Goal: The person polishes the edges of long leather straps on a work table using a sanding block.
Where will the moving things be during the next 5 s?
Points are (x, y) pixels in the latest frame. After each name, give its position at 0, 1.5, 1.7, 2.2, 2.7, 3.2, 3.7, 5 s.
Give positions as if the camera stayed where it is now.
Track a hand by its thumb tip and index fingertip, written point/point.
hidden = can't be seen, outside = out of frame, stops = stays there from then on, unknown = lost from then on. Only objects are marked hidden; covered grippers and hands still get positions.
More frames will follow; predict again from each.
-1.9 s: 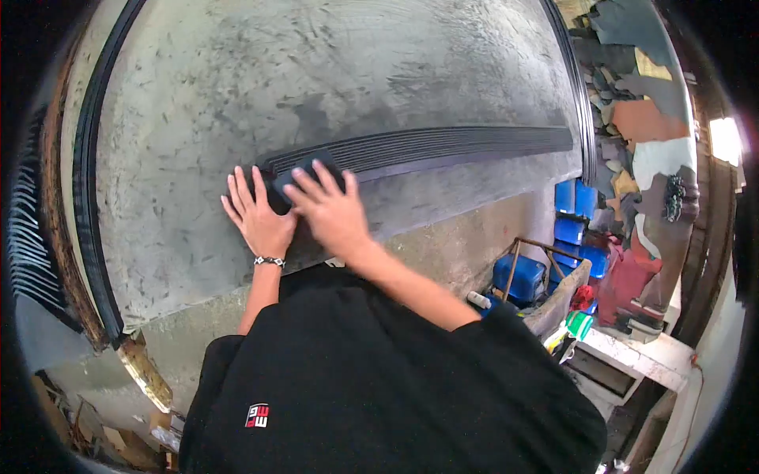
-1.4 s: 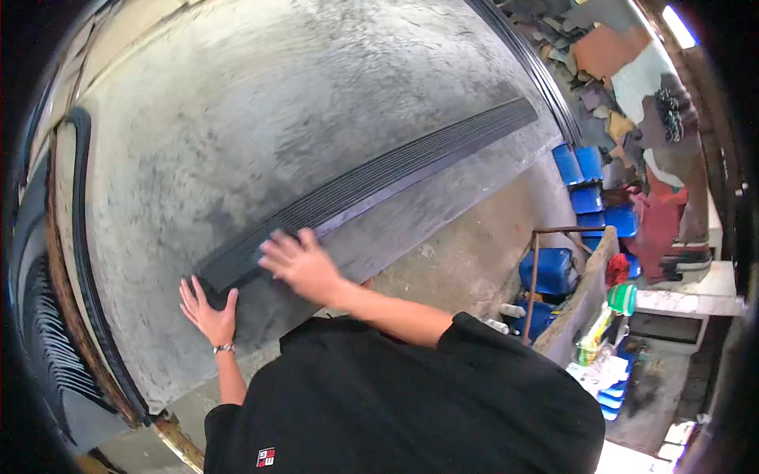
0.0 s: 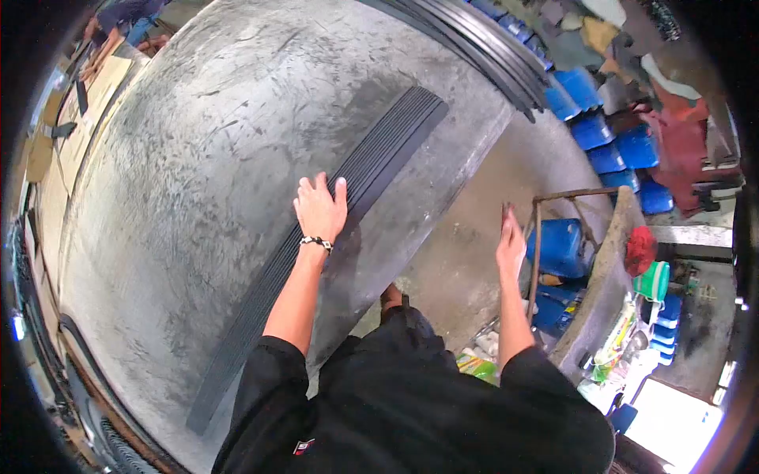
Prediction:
dark square sanding pad: (508, 225) (438, 86) (379, 117) (433, 81) (383, 126) (423, 98) (422, 90) (396, 113)
bundle of long black leather straps: (311, 225) (349, 184) (343, 191) (342, 191) (337, 201) (337, 195) (355, 173) (341, 191)
left hand: (340, 181)/(321, 175) (356, 146)/(353, 143) (357, 148)/(355, 142) (355, 149)/(353, 144) (356, 149)/(354, 144) (368, 128)/(363, 136) (334, 84)/(379, 87) (296, 123)/(349, 119)
right hand: (507, 222)/(509, 211) (417, 100)/(414, 83) (381, 136)/(372, 123) (412, 92)/(411, 89) (377, 142)/(372, 130) (409, 112)/(403, 98) (406, 106)/(402, 91) (383, 132)/(381, 115)

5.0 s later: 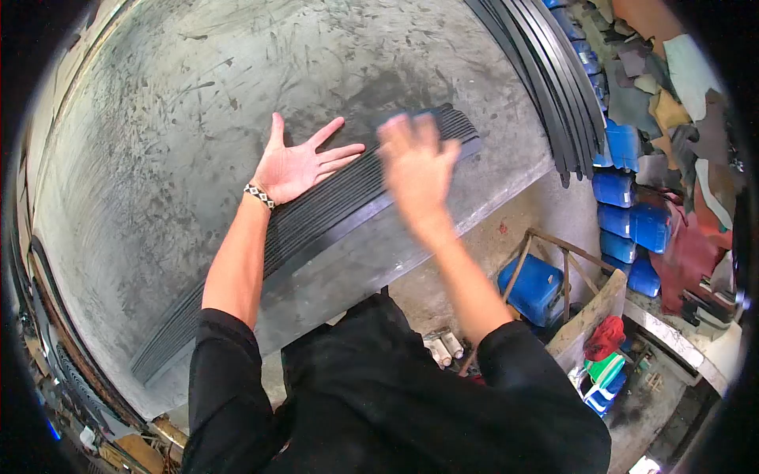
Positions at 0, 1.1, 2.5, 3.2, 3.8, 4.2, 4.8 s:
dark square sanding pad: (409, 133) (401, 168) (292, 222) (373, 177) (231, 277) (225, 280) (236, 263)
bundle of long black leather straps: (308, 216) (278, 237) (247, 267) (232, 278) (228, 283) (215, 296) (193, 316)
left hand: (276, 111)/(346, 121) (271, 113)/(341, 124) (211, 172)/(267, 171) (197, 188)/(255, 194) (162, 224)/(215, 225) (163, 225)/(215, 226) (134, 260)/(176, 264)
right hand: (384, 153)/(390, 128) (372, 181)/(378, 158) (284, 241)/(276, 220) (343, 185)/(352, 162) (233, 289)/(219, 273) (221, 288)/(215, 270) (225, 273)/(225, 250)

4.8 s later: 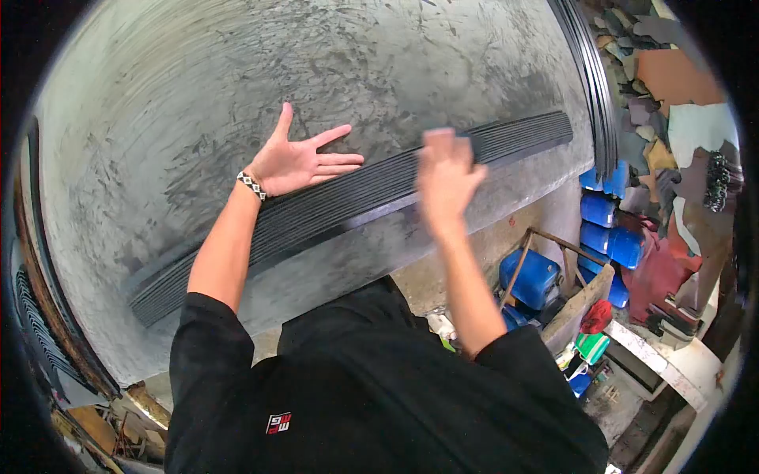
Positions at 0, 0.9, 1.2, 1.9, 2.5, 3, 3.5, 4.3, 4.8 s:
dark square sanding pad: (446, 147) (482, 146) (284, 216) (389, 177) (231, 248) (261, 237) (243, 236) (237, 249) (262, 238)
bundle of long black leather straps: (350, 196) (334, 204) (333, 203) (272, 235) (257, 241) (264, 241) (240, 260) (218, 273) (197, 288)
left hand: (284, 98)/(352, 127) (222, 128)/(292, 153) (212, 141)/(282, 159) (181, 156)/(248, 169) (167, 187)/(231, 198) (164, 190)/(227, 195) (123, 222)/(176, 229) (128, 222)/(178, 225) (96, 250)/(137, 255)
right hand: (420, 155)/(430, 133) (461, 147)/(469, 132) (289, 232)/(284, 208) (366, 180)/(373, 162) (223, 266)/(216, 246) (245, 251)/(244, 231) (227, 252)/(227, 227) (221, 251)/(229, 237) (247, 243)/(253, 222)

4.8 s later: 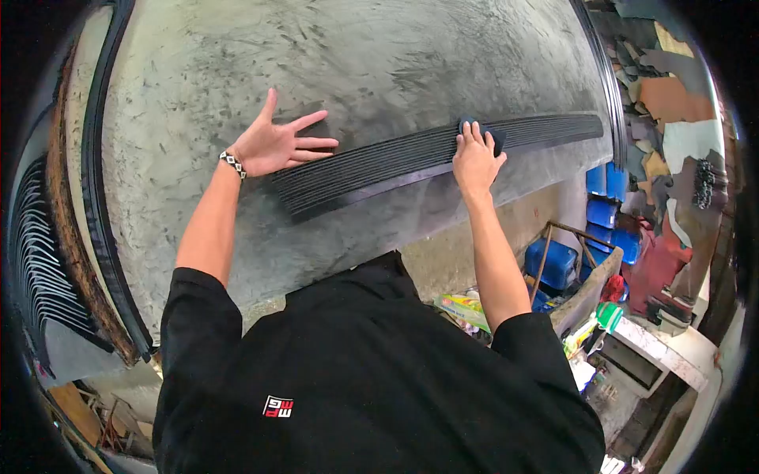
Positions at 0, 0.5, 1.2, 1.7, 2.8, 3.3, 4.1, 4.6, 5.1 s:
dark square sanding pad: (479, 135) (345, 165) (402, 150) (466, 151) (553, 163) (538, 275) (553, 137) (568, 127) (572, 130)
bundle of long black leather straps: (448, 147) (452, 146) (449, 149) (443, 155) (516, 140) (524, 133) (531, 130) (518, 127) (513, 127)
left hand: (271, 87)/(329, 116) (255, 105)/(319, 118) (246, 108)/(314, 117) (212, 169)/(262, 136) (333, 178)/(322, 150) (499, 140)/(495, 112) (508, 117)/(502, 95) (484, 115)/(475, 93) (484, 114)/(475, 94)
right hand: (462, 137)/(468, 124) (325, 187)/(327, 162) (377, 157)/(383, 138) (442, 157)/(450, 142) (545, 157)/(542, 150) (541, 270)/(542, 266) (548, 150)/(550, 136) (565, 137)/(566, 125) (572, 137)/(573, 126)

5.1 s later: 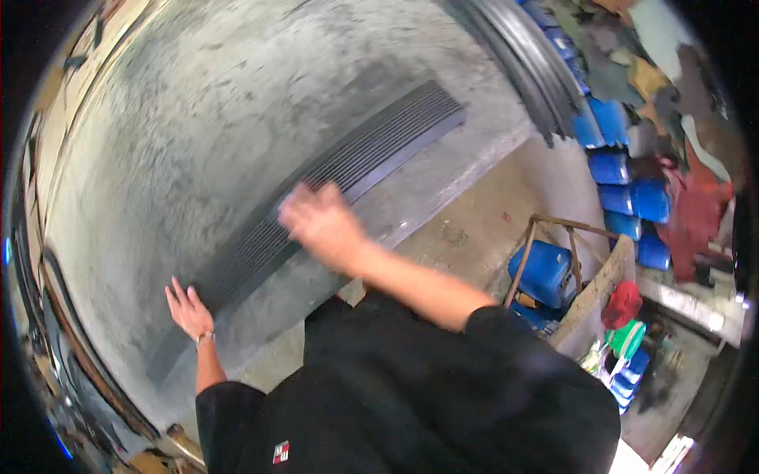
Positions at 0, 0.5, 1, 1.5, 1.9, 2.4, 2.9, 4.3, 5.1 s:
dark square sanding pad: (304, 206) (216, 294) (180, 347) (200, 300) (231, 273) (477, 240) (500, 94) (507, 99) (504, 99)
bundle of long black leather straps: (291, 217) (228, 283) (200, 312) (188, 330) (215, 293) (248, 255) (306, 196) (337, 197) (335, 202)
left hand: (189, 289)/(172, 278) (186, 290)/(171, 281) (158, 342)/(148, 338) (157, 346)/(149, 340) (159, 342)/(150, 336) (247, 242)/(230, 223) (330, 201)/(295, 180) (382, 185)/(360, 157) (386, 184)/(363, 153)
right hand: (314, 215)/(302, 198) (229, 304)/(215, 290) (193, 353)/(182, 345) (212, 306)/(202, 295) (242, 284)/(231, 270) (490, 221)/(487, 218) (488, 96)/(499, 83) (487, 100)/(470, 96) (477, 118)/(489, 96)

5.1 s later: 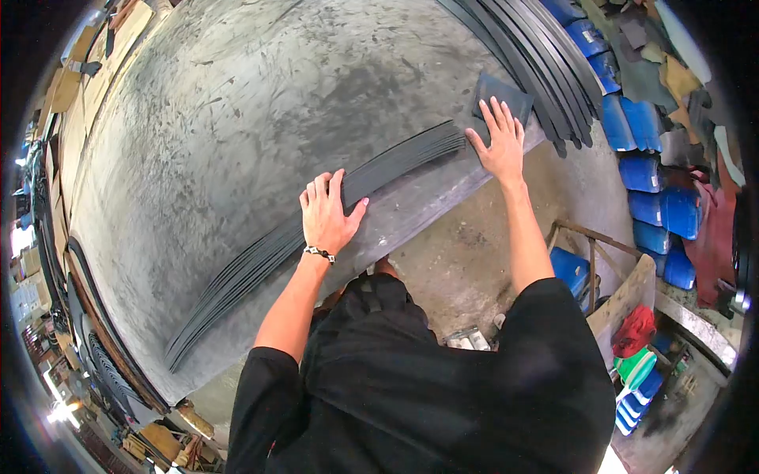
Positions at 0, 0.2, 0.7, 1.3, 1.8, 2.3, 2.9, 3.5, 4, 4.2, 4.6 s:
dark square sanding pad: (503, 102) (503, 100) (524, 115) (380, 177) (353, 194) (441, 141) (444, 154) (378, 197) (477, 147) (347, 208) (338, 215)
bundle of long black leather straps: (311, 220) (307, 221) (298, 229) (292, 233) (290, 235) (294, 231) stops
left hand: (364, 201)/(339, 170) (355, 210)/(331, 175) (332, 219)/(305, 193) (333, 219)/(308, 195) stops
right hand: (471, 125)/(485, 99) (475, 114)/(490, 89) (504, 109)/(511, 87) (375, 197)/(373, 167) (352, 211)/(340, 182) (405, 162)/(399, 132) (414, 160)/(426, 138) (381, 211)/(368, 186) (440, 163)/(439, 135) (361, 216)/(349, 191) (347, 222)/(334, 196)

